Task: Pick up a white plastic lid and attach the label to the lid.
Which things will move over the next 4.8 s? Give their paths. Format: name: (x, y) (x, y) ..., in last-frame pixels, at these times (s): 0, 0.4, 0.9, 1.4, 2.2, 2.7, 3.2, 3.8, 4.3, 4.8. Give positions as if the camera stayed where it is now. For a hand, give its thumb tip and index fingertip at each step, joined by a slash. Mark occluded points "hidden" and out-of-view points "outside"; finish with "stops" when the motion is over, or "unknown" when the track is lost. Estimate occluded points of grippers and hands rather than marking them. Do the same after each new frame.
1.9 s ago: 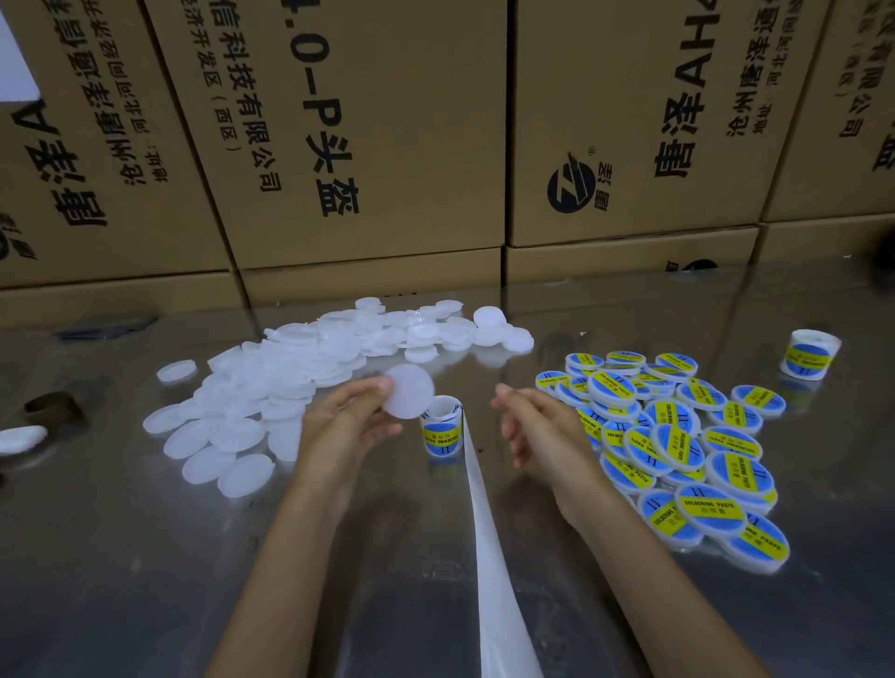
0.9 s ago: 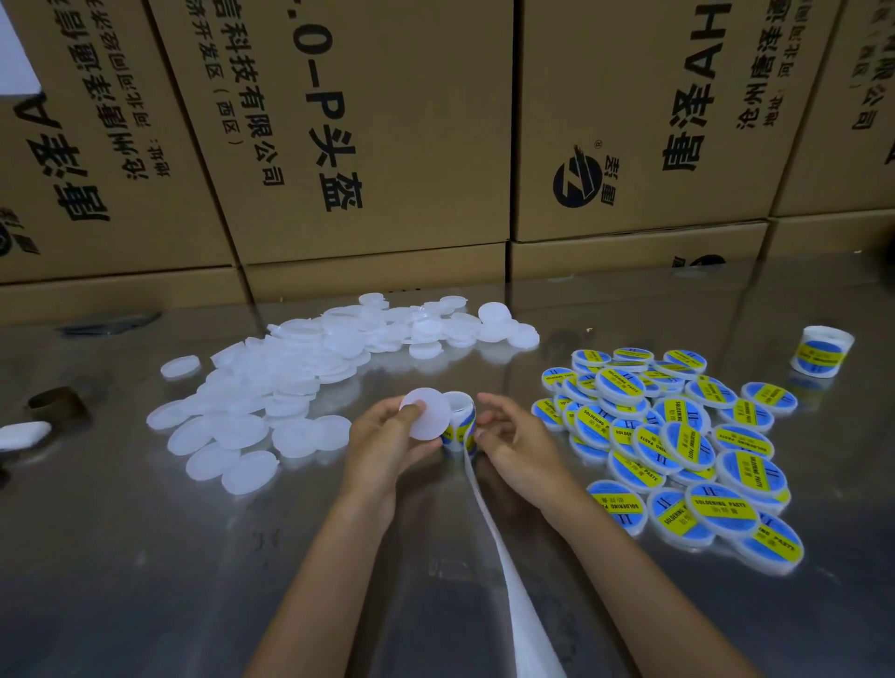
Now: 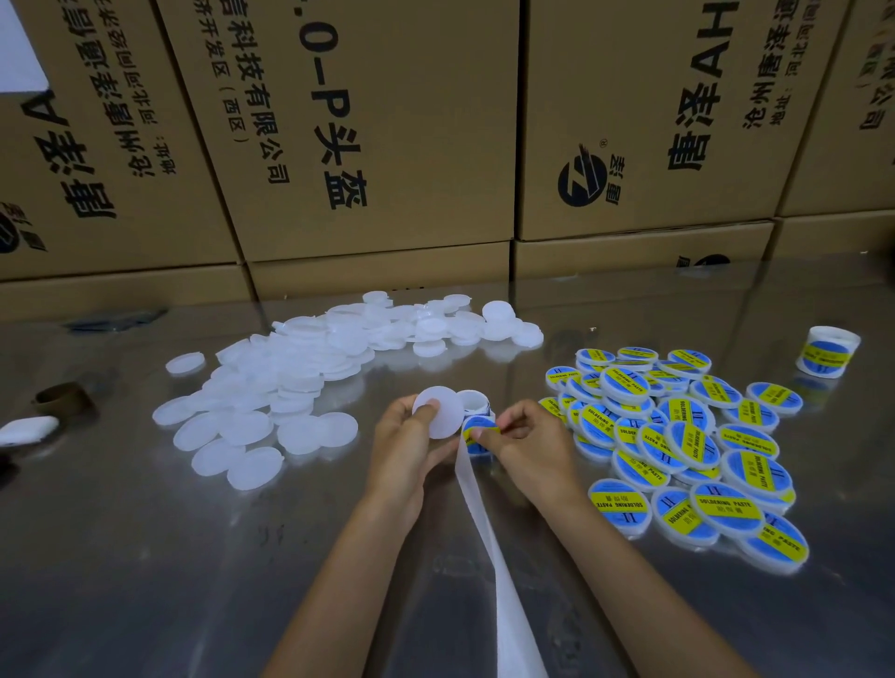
white plastic lid: (438, 412) (446, 412) (453, 400) (477, 393) (481, 382) (498, 405) (472, 411) (498, 415) (472, 408) (493, 392)
label roll with trailing backing strip: (473, 417) (461, 423) hidden hidden hidden (447, 406) stops
round blue and yellow label: (480, 433) (467, 446) (499, 402) (487, 397) (483, 382) (498, 405) (472, 411) (498, 416) (472, 408) (493, 392)
left hand: (432, 405)/(440, 403) (440, 410)/(448, 408) (440, 403)/(445, 378) (461, 406)/(471, 369) (463, 392)/(471, 356) (492, 414)/(481, 382) (464, 380)/(470, 387) (505, 427)/(490, 388) (458, 376)/(457, 387) (494, 417)/(487, 368)
right hand: (469, 433)/(499, 432) (470, 464)/(489, 459) (494, 397)/(514, 395) (475, 392)/(502, 391) (474, 383)/(517, 377) (512, 373)/(499, 395) (456, 421)/(484, 424) (513, 369)/(521, 422) (450, 430)/(493, 436) (505, 386)/(508, 431)

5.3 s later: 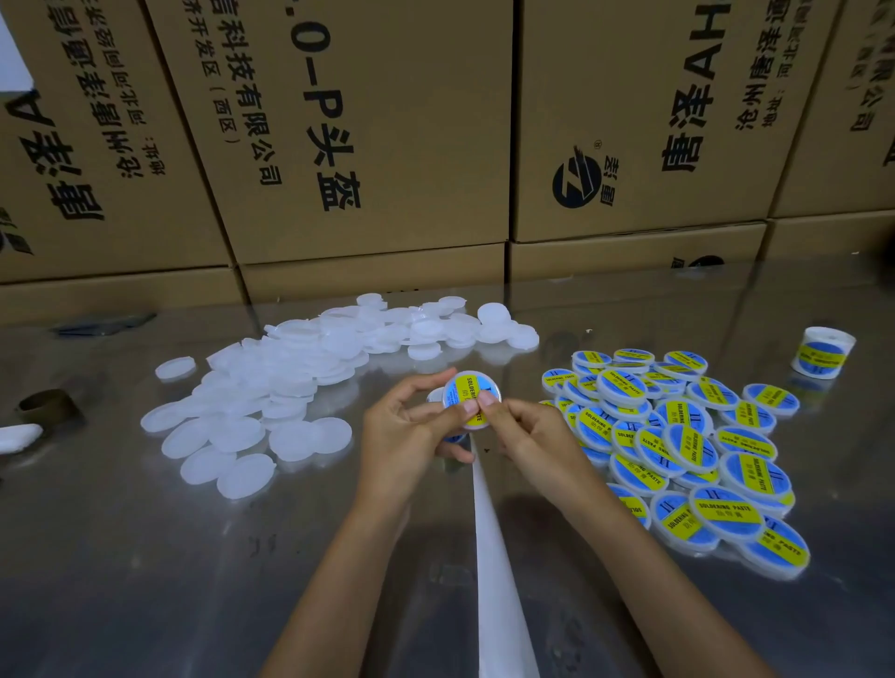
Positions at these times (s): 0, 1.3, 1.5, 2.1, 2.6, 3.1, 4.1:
white plastic lid: (471, 400) (577, 394) (560, 366) stops
white plastic lid: (330, 435) (330, 435) (352, 429) (415, 414) (465, 401) (414, 396) (418, 434)
round blue and yellow label: (471, 400) (549, 370) (560, 366) stops
left hand: (477, 402)/(458, 373) (373, 414)/(385, 392) (361, 431)/(356, 400) (342, 434)/(355, 403) (433, 395)/(438, 368) (404, 391)/(404, 370) (456, 423)/(453, 433)
right hand: (479, 392)/(508, 443) (580, 391)/(570, 389) (572, 393)/(562, 390) (546, 395)/(537, 402) (459, 404)/(459, 406) (507, 400)/(487, 391) (466, 445)/(459, 423)

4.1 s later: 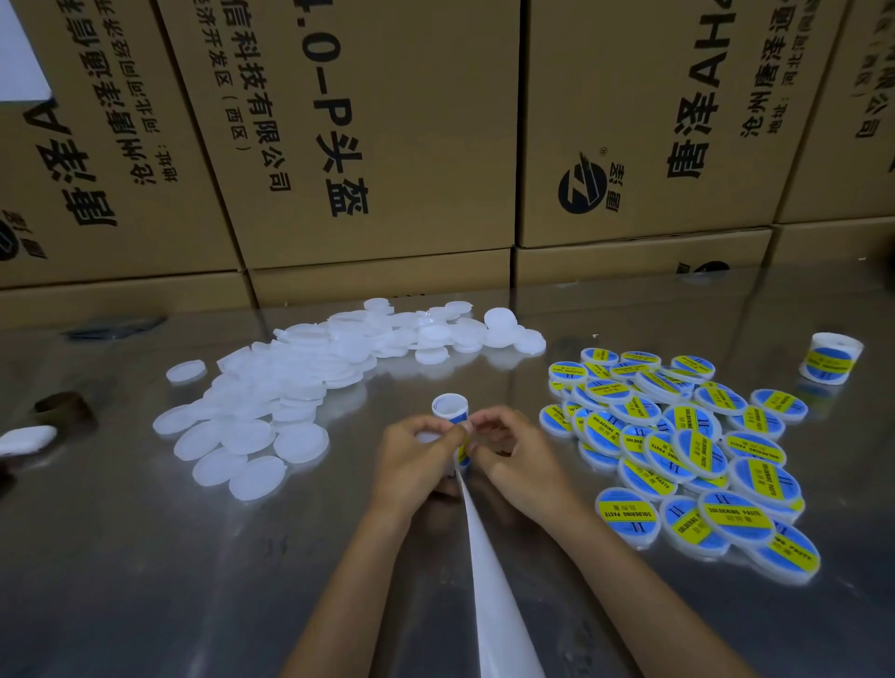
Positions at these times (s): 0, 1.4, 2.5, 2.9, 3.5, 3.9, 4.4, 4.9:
white plastic lid: (428, 438) hidden hidden (434, 415) (483, 400) (489, 405) (486, 394) (500, 397)
round blue and yellow label: hidden (461, 467) (466, 475) (498, 412) (491, 404) (493, 407) (487, 394) (500, 397)
left hand: (466, 427)/(463, 437) (458, 432)/(450, 461) (454, 434)/(455, 455) (421, 409)/(439, 383) (469, 412)/(485, 370) (471, 409)/(491, 373) (476, 402)/(484, 363) (492, 405)/(497, 366)
right hand: (475, 449)/(468, 426) (461, 463)/(478, 451) (466, 480)/(492, 473) (496, 422)/(518, 410) (487, 403)/(517, 400) (484, 406)/(515, 404) (482, 397)/(518, 397) (508, 382)/(529, 411)

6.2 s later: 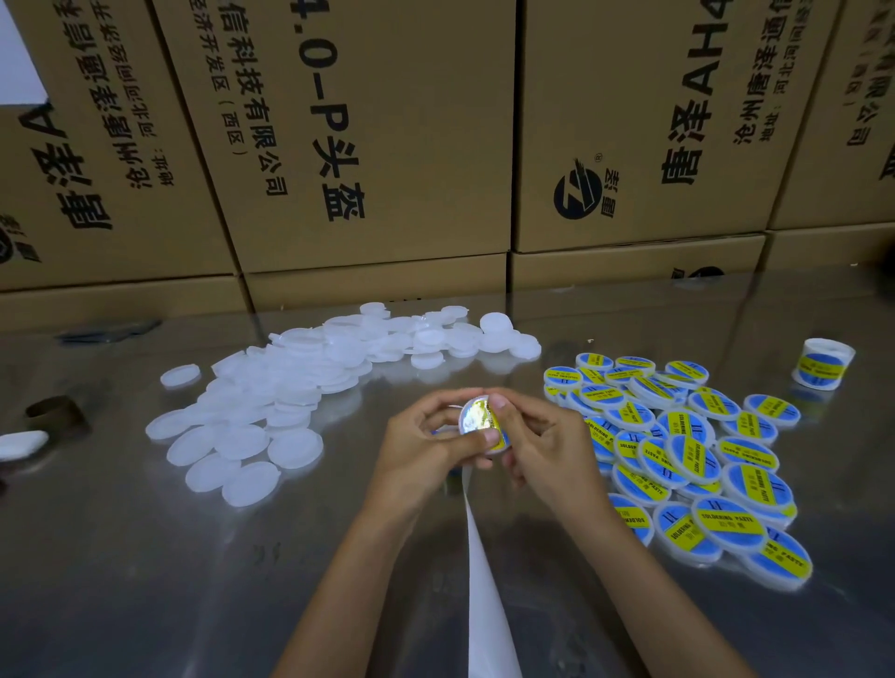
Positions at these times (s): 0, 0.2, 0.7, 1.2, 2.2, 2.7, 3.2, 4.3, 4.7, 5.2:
white plastic lid: (485, 424) (474, 427) (495, 428) (498, 424) (544, 377) (632, 403) stops
white plastic lid: (295, 447) (295, 447) (295, 447) (295, 447) (295, 447) (295, 447) hidden (436, 407) (425, 431) (430, 431)
round blue and yellow label: (485, 424) (474, 427) (495, 428) (498, 424) (544, 377) (632, 401) stops
left hand: (495, 433)/(485, 394) (475, 415)/(466, 403) (477, 411)/(489, 399) (492, 426)/(494, 395) (444, 397)/(443, 373) (414, 414)/(427, 393) (315, 451)/(293, 436) (436, 395)/(441, 393) (426, 416)/(434, 417) (432, 419)/(440, 417)
right hand: (499, 396)/(480, 397) (475, 403)/(468, 397) (494, 399)/(495, 406) (494, 395)/(498, 401) (553, 385)/(527, 414) (594, 404)/(580, 399) (519, 427)/(505, 427) (494, 402)/(471, 399) (484, 441)/(473, 402) (463, 452)/(477, 438)

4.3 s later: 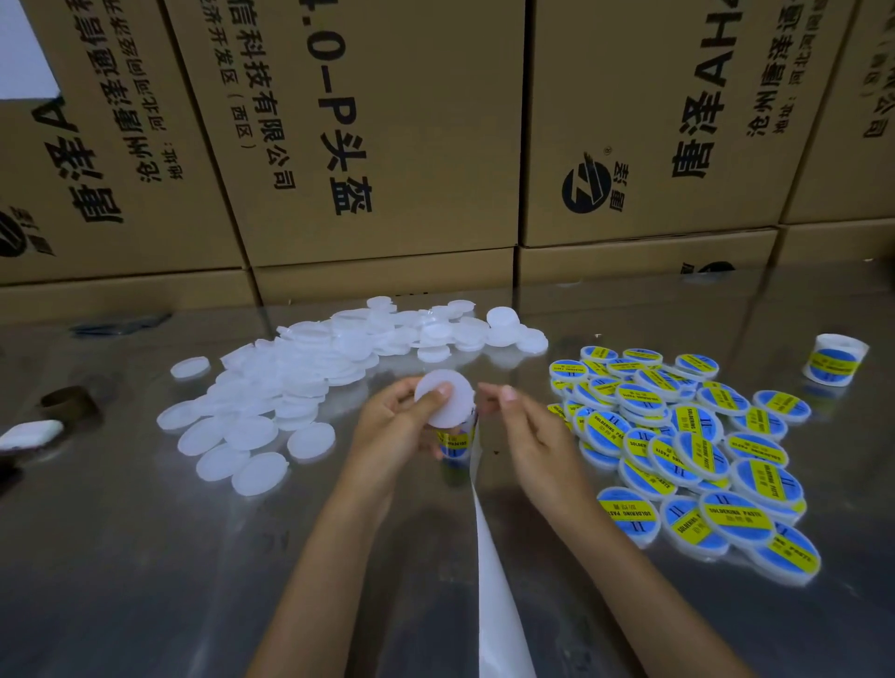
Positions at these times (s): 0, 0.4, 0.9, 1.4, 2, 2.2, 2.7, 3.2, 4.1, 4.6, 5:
white plastic lid: (443, 398) (432, 423) (437, 423) (436, 422) (454, 402) (475, 398) (487, 402) (491, 392) (480, 405) (492, 428) (485, 403)
label roll with trailing backing strip: (457, 439) (462, 429) (468, 420) (463, 418) (458, 431) stops
round blue and yellow label: hidden hidden (473, 445) (466, 457) (496, 403) (487, 403) (490, 406) (491, 393) (481, 406) (492, 428) (485, 403)
left hand: (444, 387)/(448, 385) (433, 409)/(441, 410) (438, 411)/(446, 409) (440, 408)/(450, 407) (441, 397)/(454, 373) (457, 393)/(474, 367) (475, 395)/(488, 364) (470, 389)/(489, 359) (474, 387)/(465, 389) (498, 422)/(494, 396) (466, 381)/(474, 371)
right hand: (501, 395)/(478, 391) (490, 434)/(479, 396) (469, 444)/(484, 430) (470, 467)/(490, 465) (490, 405)/(518, 401) (481, 405)/(511, 402) (484, 404)/(514, 402) (472, 403)/(523, 412) (480, 409)/(506, 443) (513, 386)/(523, 443) (480, 409)/(504, 439)

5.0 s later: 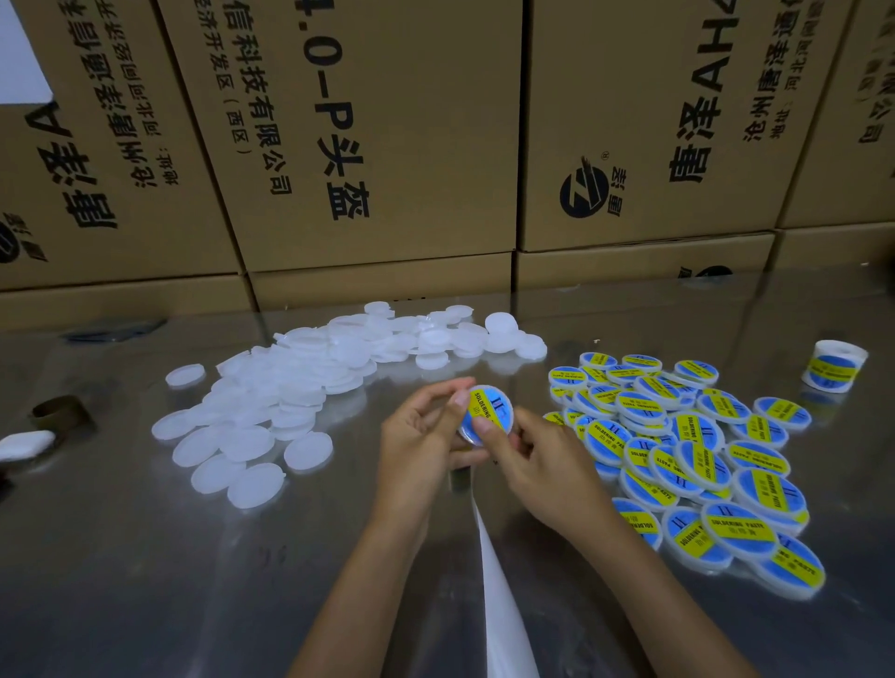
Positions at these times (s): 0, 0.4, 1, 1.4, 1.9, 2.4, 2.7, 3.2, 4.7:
white plastic lid: (485, 415) (493, 414) (483, 418) (546, 387) (634, 415) stops
white plastic lid: (308, 452) (308, 452) (308, 452) (308, 452) (308, 452) (312, 441) (321, 445) (462, 403) (427, 430)
round blue and yellow label: (485, 415) (493, 414) (483, 418) (546, 387) (634, 415) stops
left hand: (466, 392)/(474, 382) (497, 432)/(489, 376) (465, 402)/(474, 386) (456, 422)/(460, 381) (437, 420)/(448, 395) (324, 437)/(309, 419) (330, 441)/(310, 440) (438, 397)/(461, 394) (431, 423)/(440, 419)
right hand: (480, 421)/(504, 451) (515, 398)/(530, 454) (482, 414)/(505, 467) (546, 396)/(533, 432) (586, 421)/(582, 413) (521, 441)/(505, 443) (521, 441)/(506, 444) (457, 434)/(479, 385) (473, 448)/(487, 436)

